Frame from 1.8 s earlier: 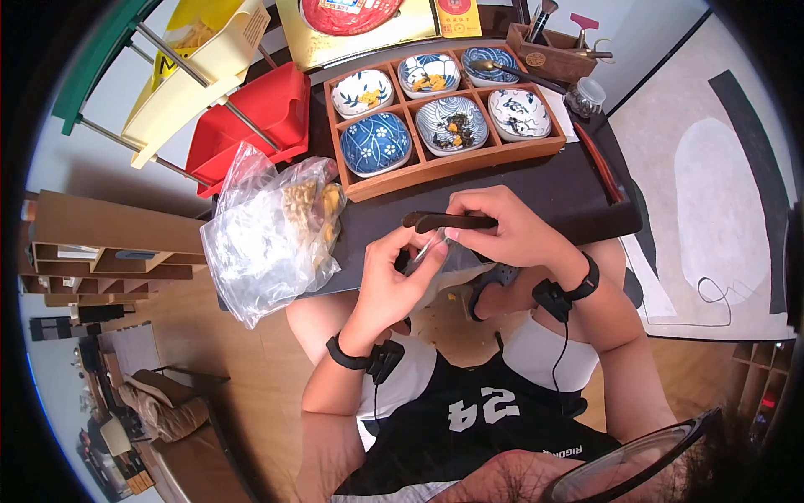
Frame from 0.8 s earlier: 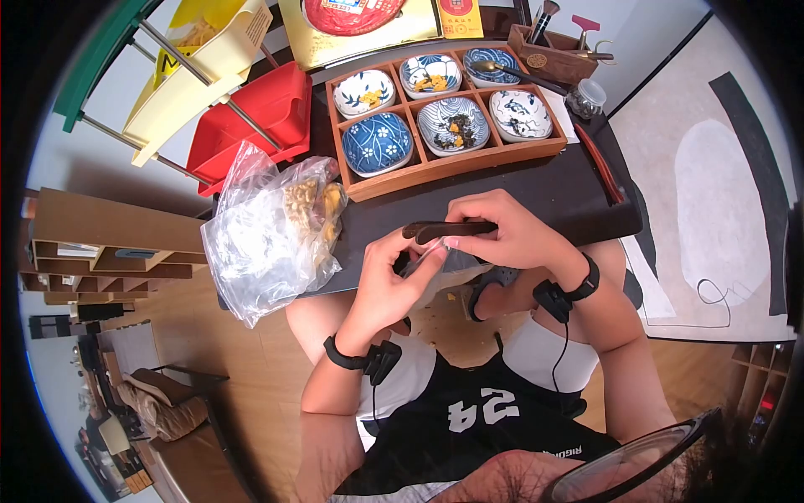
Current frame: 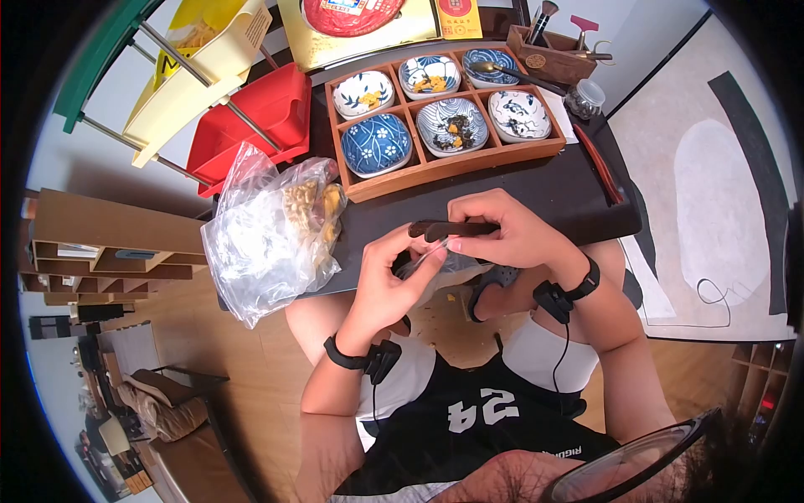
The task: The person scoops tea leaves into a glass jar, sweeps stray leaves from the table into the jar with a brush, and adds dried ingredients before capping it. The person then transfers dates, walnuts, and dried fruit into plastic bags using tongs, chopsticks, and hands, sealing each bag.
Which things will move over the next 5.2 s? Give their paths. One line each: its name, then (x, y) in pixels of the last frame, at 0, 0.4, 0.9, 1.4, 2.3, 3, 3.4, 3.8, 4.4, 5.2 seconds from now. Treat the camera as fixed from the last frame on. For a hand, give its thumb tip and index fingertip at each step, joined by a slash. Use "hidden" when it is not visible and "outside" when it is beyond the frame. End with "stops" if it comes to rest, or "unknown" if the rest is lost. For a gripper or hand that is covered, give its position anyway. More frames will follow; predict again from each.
dark wooden tongs: (459, 229) (461, 224) (458, 226) (456, 232) (457, 240) (462, 235) (466, 236) (473, 236) (479, 235) (497, 242)
right hand: (454, 246)/(458, 237) (456, 244)/(459, 233) (456, 249)/(459, 238) (455, 251)/(456, 241) (460, 260)/(458, 248) (461, 254)/(462, 246) (460, 255)/(462, 246) (460, 256)/(466, 247) (465, 255)/(464, 249) (454, 260)/(459, 256)

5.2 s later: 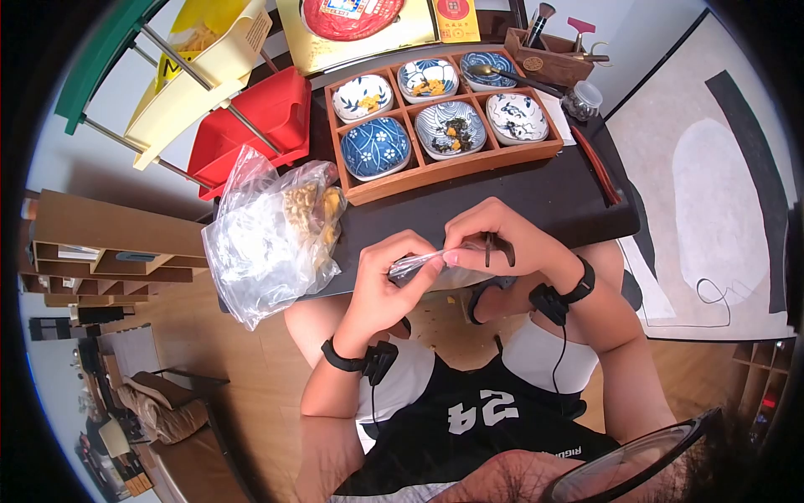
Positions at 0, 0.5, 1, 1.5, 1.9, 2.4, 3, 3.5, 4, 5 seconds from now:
dark wooden tongs: (495, 244) (498, 243) (498, 243) (496, 241) (496, 242) (488, 249) (505, 234) (512, 198) (540, 155) (530, 160)
clear zip bag of yellow dried fruit: (451, 275) (450, 274) (446, 271) (443, 269) (443, 270) (442, 271) (439, 263) (443, 250) (462, 231) (267, 236)
left hand: (436, 262)/(435, 262) (431, 260)/(430, 261) (429, 255)/(430, 257) (423, 250)/(431, 252) (419, 246)/(428, 251) (425, 246)/(431, 253) (399, 235)/(407, 241) (392, 233)/(393, 212) (465, 277)/(463, 249) (248, 266)/(221, 251)
right hand: (453, 262)/(457, 258) (453, 261)/(454, 258) (454, 257)/(453, 255) (460, 257)/(453, 255) (455, 257)/(454, 256) (457, 264)/(453, 260) (457, 242)/(455, 250) (470, 209)/(463, 222) (495, 161)/(467, 173) (499, 175)/(466, 160)

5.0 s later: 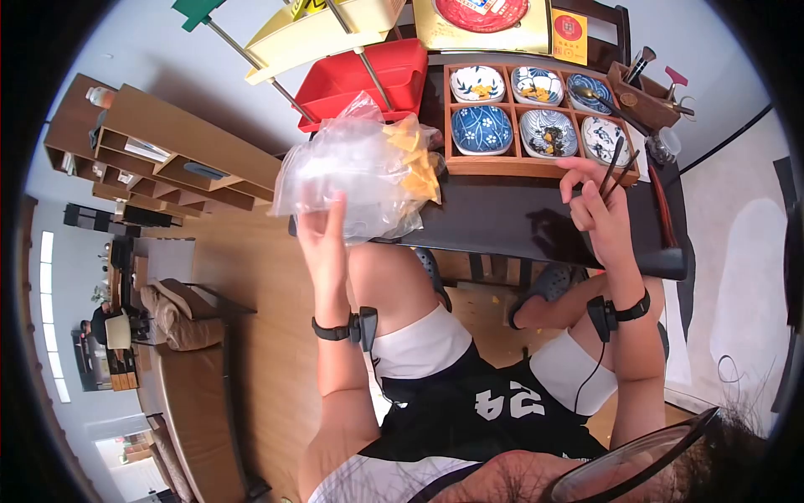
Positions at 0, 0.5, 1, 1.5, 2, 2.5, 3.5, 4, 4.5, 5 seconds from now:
dark wooden tongs: (612, 176) (595, 184) (593, 190) (595, 189) (595, 146) (597, 147) (579, 160) (574, 163) (568, 167) (559, 173)
clear zip bag of yellow dried fruit: (362, 176) (363, 177) (344, 147) (353, 169) (366, 178) (362, 171) (376, 168) stops
left hand: (341, 193)/(315, 174) (420, 206)/(381, 150) (349, 165)/(351, 141) (377, 191)/(389, 165) (462, 214)/(457, 160) (462, 183)/(451, 153) (541, 200)/(546, 151) (542, 204)/(544, 152) (543, 204)/(542, 153) (518, 175)/(506, 137)
right hand: (585, 180)/(559, 161) (567, 192)/(549, 177) (563, 200)/(548, 185) (568, 197)/(551, 189) (591, 163)/(572, 153) (606, 160)/(585, 145) (582, 172)/(583, 154) (577, 175)/(579, 155) (572, 180)/(572, 159) (568, 189)/(566, 165)

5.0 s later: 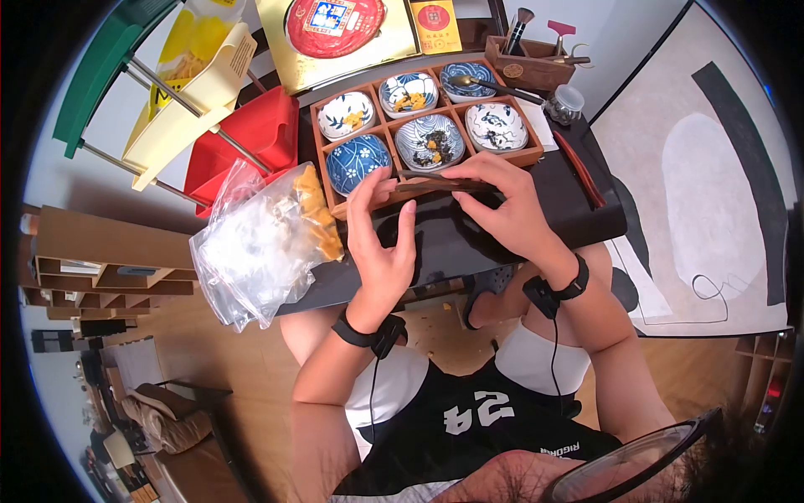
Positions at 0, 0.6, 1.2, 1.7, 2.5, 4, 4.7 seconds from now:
dark wooden tongs: (446, 185) (449, 194) (436, 207) (432, 213) (432, 213) (441, 225) (438, 222)
left hand: (404, 204)/(376, 170) (416, 209)/(382, 167) (426, 216)/(406, 185) (430, 217)/(422, 199) (432, 218)/(424, 202) (443, 229)/(442, 213) (437, 225)/(433, 212)
right hand: (462, 197)/(451, 175) (460, 206)/(441, 196) (447, 215)/(443, 193) (446, 222)/(442, 200) (446, 222)/(444, 203) (452, 230)/(450, 216) (445, 232)/(444, 213)

